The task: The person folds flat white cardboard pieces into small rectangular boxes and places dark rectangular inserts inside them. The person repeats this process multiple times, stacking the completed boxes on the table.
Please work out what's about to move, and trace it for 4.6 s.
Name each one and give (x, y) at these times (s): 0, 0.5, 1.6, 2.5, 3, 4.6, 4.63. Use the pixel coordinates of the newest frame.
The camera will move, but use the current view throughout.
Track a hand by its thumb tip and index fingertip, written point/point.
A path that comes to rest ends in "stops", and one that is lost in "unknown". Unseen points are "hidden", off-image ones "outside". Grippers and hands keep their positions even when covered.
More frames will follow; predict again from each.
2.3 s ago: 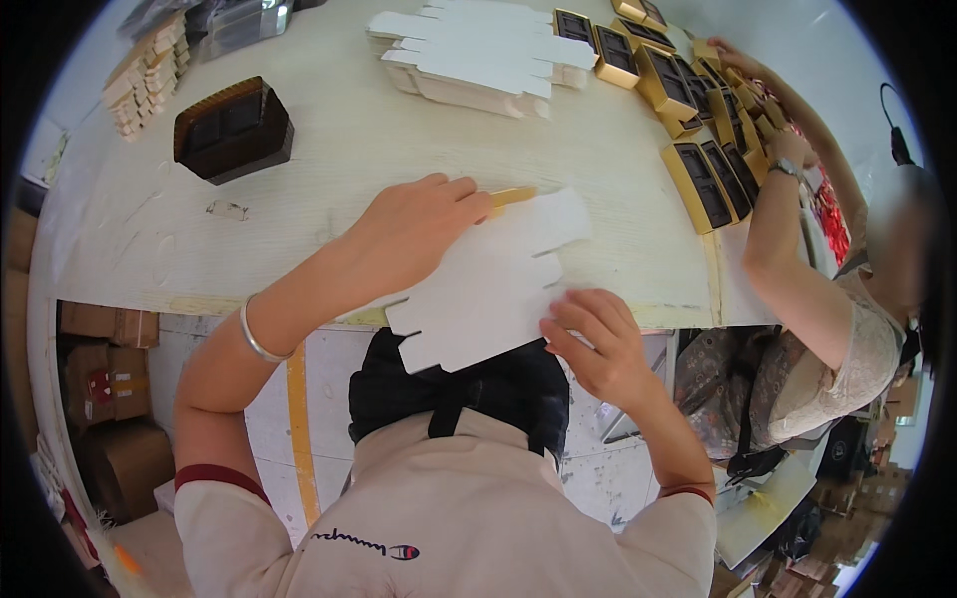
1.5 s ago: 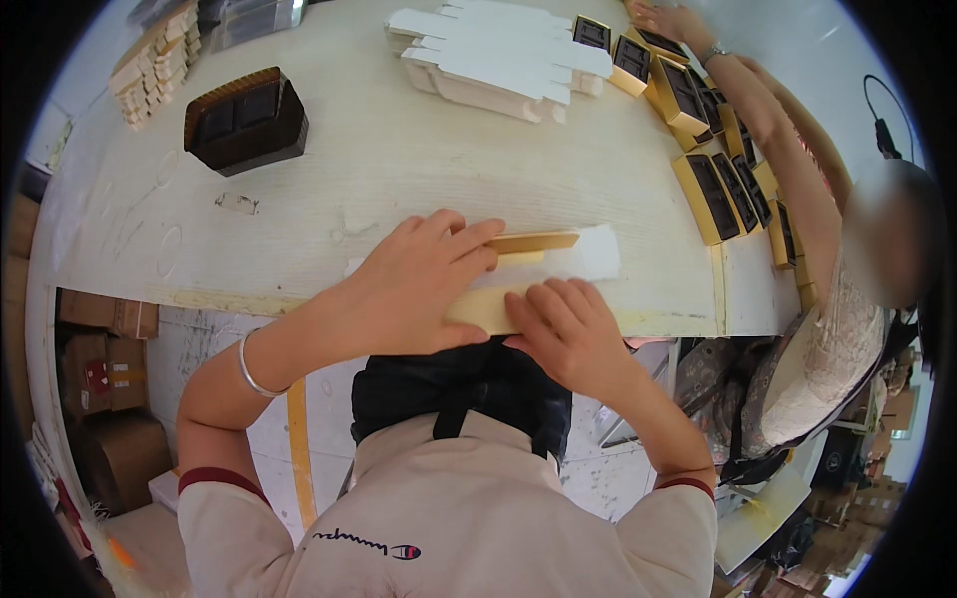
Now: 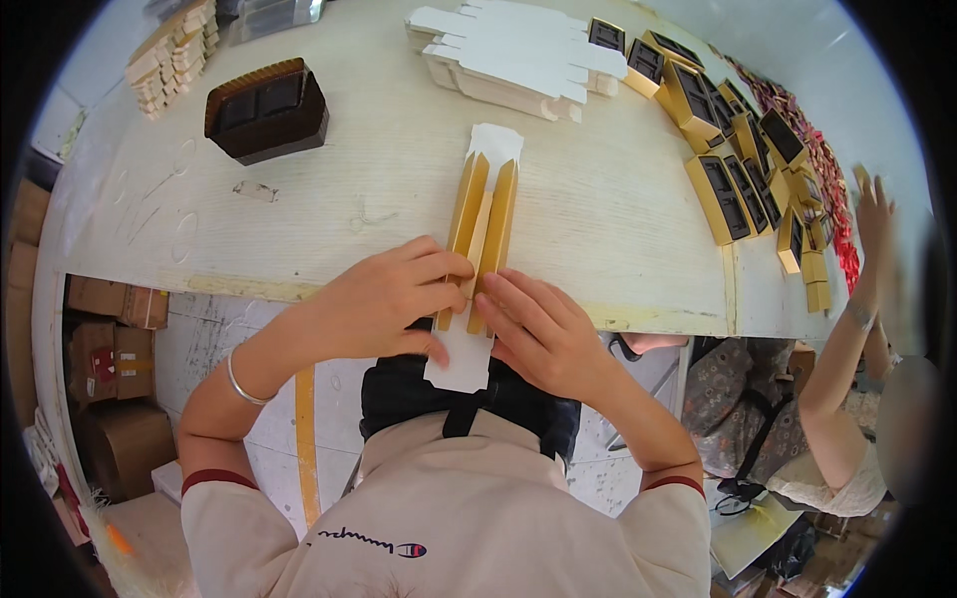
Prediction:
gold and white cardboard box: (478, 254) (473, 257) (489, 224) (480, 228) (470, 218) (468, 194) (467, 191)
left hand: (433, 364)/(454, 312) (438, 364)/(438, 321) (446, 344)/(465, 303) (452, 313)/(456, 297) (450, 297)/(443, 281) (466, 252)/(481, 212) (465, 252)/(481, 210)
right hand: (500, 340)/(482, 300) (507, 345)/(503, 329) (498, 346)/(500, 291) (539, 321)/(528, 300) (530, 284)/(511, 271) (490, 252)/(491, 223) (490, 260)/(489, 221)

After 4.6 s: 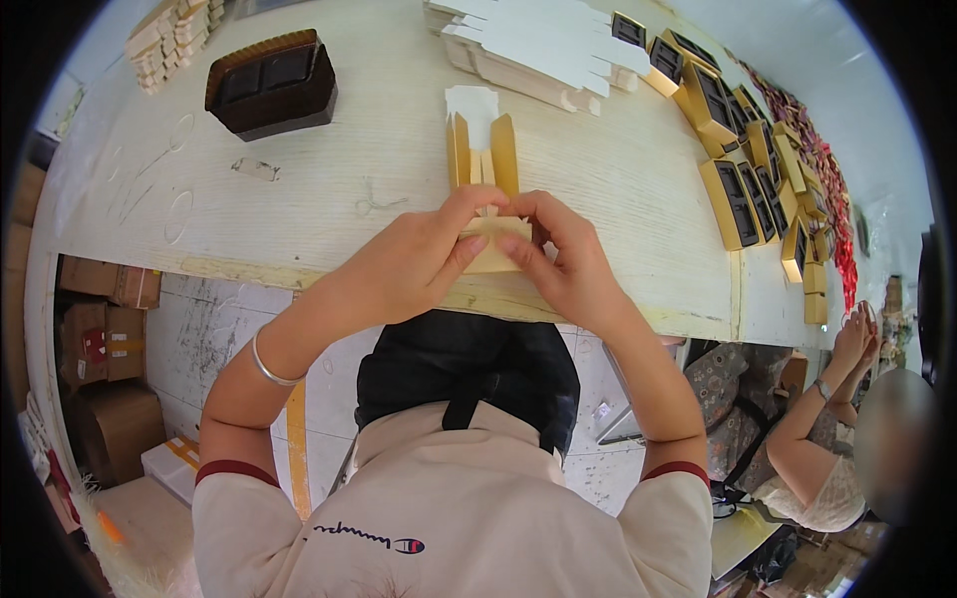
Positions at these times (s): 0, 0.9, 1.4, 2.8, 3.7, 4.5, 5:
gold and white cardboard box: (481, 179) (491, 179) (485, 215) (487, 235) (487, 224) (516, 221) (530, 222)
left hand: (477, 243)/(496, 200) (487, 263)/(483, 246) (447, 279)/(430, 259) (493, 299)/(488, 289) (486, 311)/(479, 286) (487, 260)/(491, 176) (494, 257)/(493, 168)
right hand: (501, 252)/(503, 212) (515, 266)/(509, 246) (543, 243)/(541, 229) (549, 329)/(517, 288) (522, 305)/(512, 295) (519, 89)/(505, 59) (318, 79)/(318, 71)

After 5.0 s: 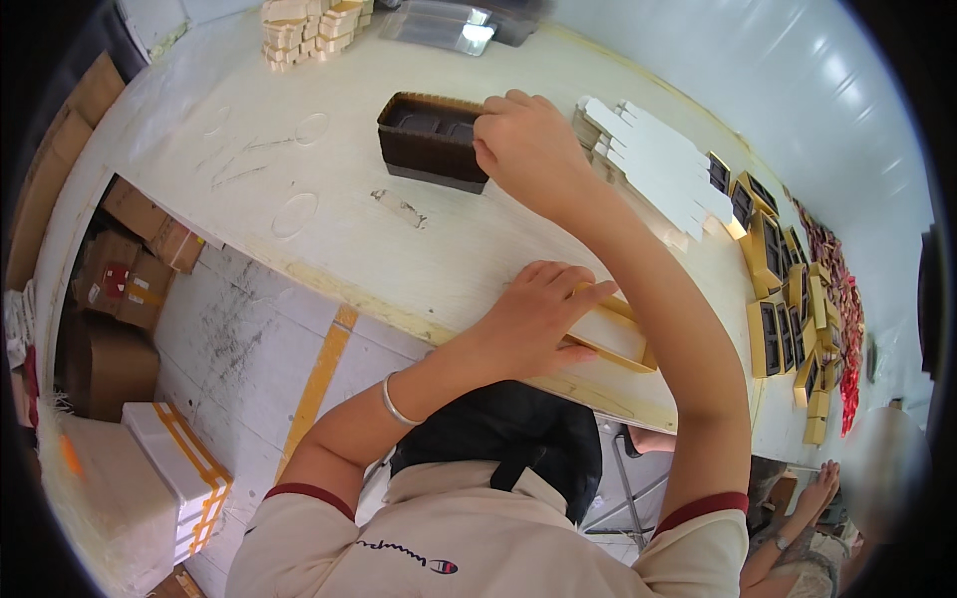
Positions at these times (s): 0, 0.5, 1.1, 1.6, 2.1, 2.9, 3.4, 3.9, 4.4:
gold and white cardboard box: (601, 324) (601, 325) (600, 351) (563, 347) (570, 341) (800, 327) hidden hidden hidden
dark plastic insert tray: (438, 127) (684, 285) (622, 331) (591, 329) (591, 321) (805, 324) hidden hidden hidden
stack of dark plastic inserts: (435, 147) (435, 147) (435, 147) (435, 147) (435, 147) (453, 145) (453, 145) (461, 150) (461, 150)
flat white cardboard blank: (658, 163) (658, 163) (658, 163) (658, 163) (658, 163) (658, 163) (661, 164) (654, 208) (609, 336)
left hand: (588, 353)/(614, 284) (583, 356)/(609, 272) (579, 359)/(620, 296) (585, 363)/(625, 292) (576, 352)/(623, 294) (435, 173)/(452, 130) (438, 154)/(438, 135) (561, 308)/(604, 276) (565, 388)/(577, 375)
right hand: (484, 147)/(486, 140) (740, 256)/(723, 267) (679, 337)/(676, 310) (634, 376)/(632, 341) (610, 384)/(623, 333) (803, 355)/(820, 329) (660, 224)/(672, 193) (704, 295)/(709, 283) (616, 406)/(628, 389)

